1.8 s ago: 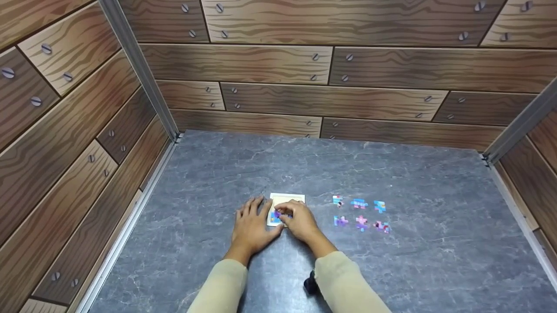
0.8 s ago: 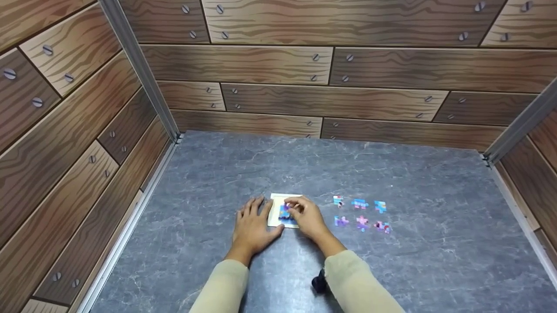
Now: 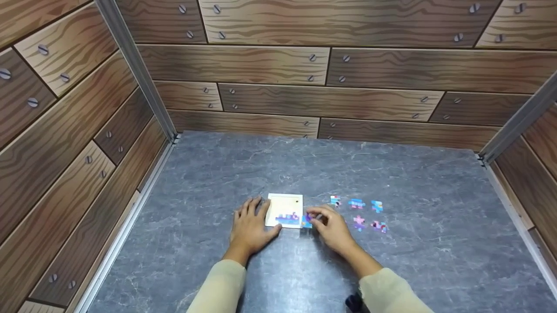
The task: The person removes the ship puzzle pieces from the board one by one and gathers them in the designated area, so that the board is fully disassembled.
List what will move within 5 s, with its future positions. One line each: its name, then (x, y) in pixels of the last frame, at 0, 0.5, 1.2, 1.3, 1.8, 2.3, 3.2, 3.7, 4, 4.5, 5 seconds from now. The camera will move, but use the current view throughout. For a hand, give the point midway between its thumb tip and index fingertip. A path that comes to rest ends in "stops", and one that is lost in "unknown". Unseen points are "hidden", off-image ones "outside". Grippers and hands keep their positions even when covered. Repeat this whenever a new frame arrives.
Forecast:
blue and purple corner puzzle piece: (308, 221) (334, 238) (338, 242) (338, 243) (338, 243) (339, 244) hidden hidden hidden hidden hidden
right hand: (315, 218) (340, 234) (345, 239) (345, 239) (344, 240) (343, 245) (329, 231) (301, 217) (296, 216) (294, 219) (292, 220)

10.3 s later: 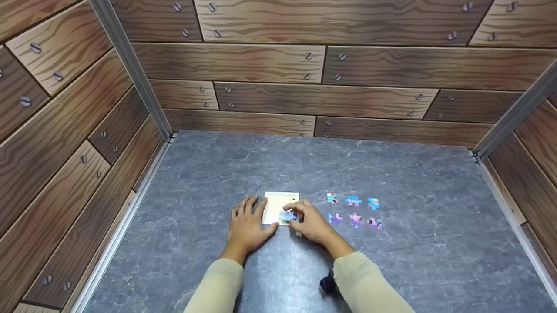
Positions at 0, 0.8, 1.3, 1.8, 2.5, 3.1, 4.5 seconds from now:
blue edge puzzle piece: (286, 216) (327, 227) (351, 235) (355, 242) stops
right hand: (294, 218) (332, 229) (355, 236) (359, 243) (359, 244) (359, 245) (302, 215)

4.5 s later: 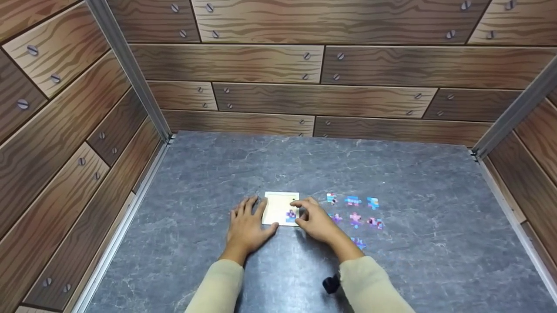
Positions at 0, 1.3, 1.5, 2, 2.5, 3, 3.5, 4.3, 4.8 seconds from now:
pink and blue corner puzzle piece: (291, 217) (290, 215) (291, 215) (291, 215) (292, 215) (293, 216) (295, 217) (326, 222) (349, 234)
right hand: (302, 215) (299, 219) (299, 219) (299, 219) (300, 220) (301, 219) (302, 219) (332, 223) (354, 234)

